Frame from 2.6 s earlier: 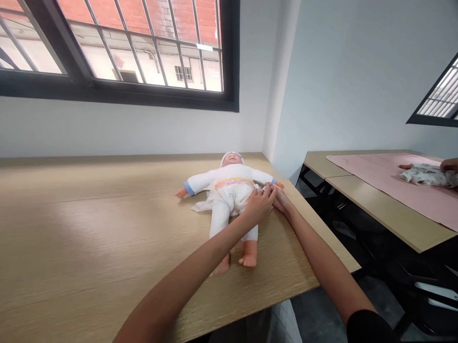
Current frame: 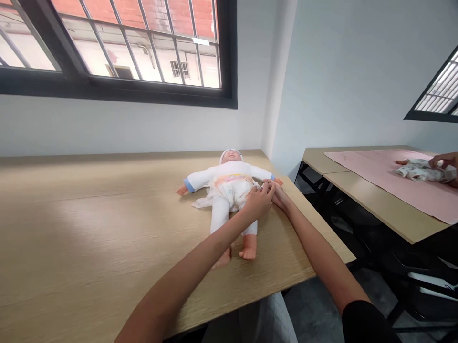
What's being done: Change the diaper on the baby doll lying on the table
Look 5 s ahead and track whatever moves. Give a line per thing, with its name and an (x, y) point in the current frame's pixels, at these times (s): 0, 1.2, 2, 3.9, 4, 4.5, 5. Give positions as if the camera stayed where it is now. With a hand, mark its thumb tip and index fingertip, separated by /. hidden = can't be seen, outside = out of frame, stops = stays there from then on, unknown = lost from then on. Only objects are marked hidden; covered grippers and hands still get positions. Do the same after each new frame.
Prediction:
left hand: (270, 201)/(274, 184) (269, 201)/(273, 185) (269, 201)/(273, 184) (270, 199)/(274, 184) (268, 196)/(271, 182) (259, 201)/(254, 188) (262, 202)/(257, 187)

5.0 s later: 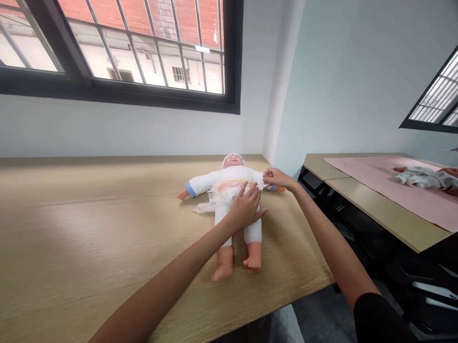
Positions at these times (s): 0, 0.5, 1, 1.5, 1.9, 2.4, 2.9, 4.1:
left hand: (267, 209)/(261, 193) (272, 206)/(262, 199) (268, 203)/(266, 205) (273, 210)/(268, 209) (271, 207)/(265, 195) (220, 187)/(224, 187) (206, 203)/(201, 207) (211, 184)/(208, 190)
right hand: (264, 183)/(264, 181) (259, 186)/(256, 183) (256, 186)/(254, 181) (251, 187)/(250, 182) (247, 170)/(244, 170) (250, 166)/(249, 168) (242, 176)/(241, 176) (226, 175)/(225, 172)

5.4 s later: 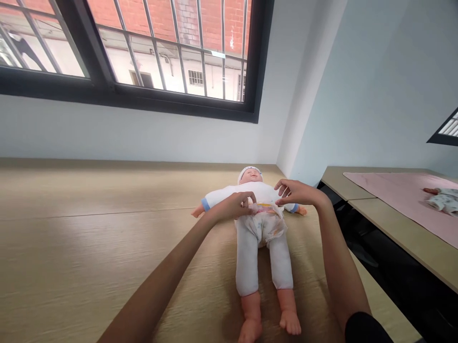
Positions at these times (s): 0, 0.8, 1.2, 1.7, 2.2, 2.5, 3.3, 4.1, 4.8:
white patterned diaper: (260, 221) (267, 221) (273, 228) stops
left hand: (257, 211)/(255, 207) (257, 207)/(249, 207) (252, 203)/(246, 206) unknown
right hand: (277, 204)/(276, 193) (275, 203)/(274, 190) (293, 196)/(291, 188) (300, 210)/(299, 206) (300, 209)/(299, 208) (300, 209)/(298, 207) (299, 208)/(299, 208) (290, 201)/(290, 199) (291, 205)/(290, 197)

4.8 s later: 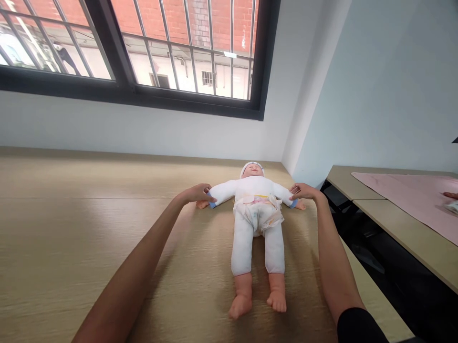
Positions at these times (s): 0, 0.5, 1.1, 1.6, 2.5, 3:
left hand: (217, 201)/(211, 196) (216, 201)/(212, 196) (223, 193)/(204, 202) (226, 195)/(211, 201) unknown
right hand: (290, 201)/(290, 193) (290, 203)/(287, 196) (283, 195)/(289, 199) (278, 194)/(284, 198) (276, 176)/(274, 191) (273, 181)/(273, 193)

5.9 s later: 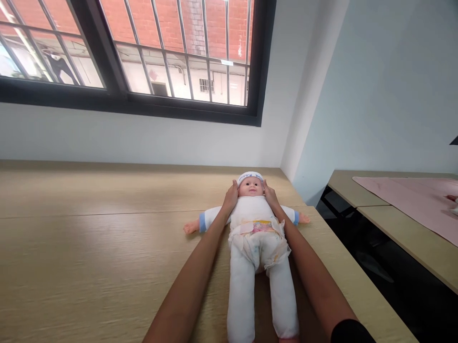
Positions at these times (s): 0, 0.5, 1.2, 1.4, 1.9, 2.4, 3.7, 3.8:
right hand: (264, 179)/(259, 192) (260, 181)/(259, 196) (261, 186)/(260, 187) (263, 188)/(260, 190) (261, 184)/(260, 182) stops

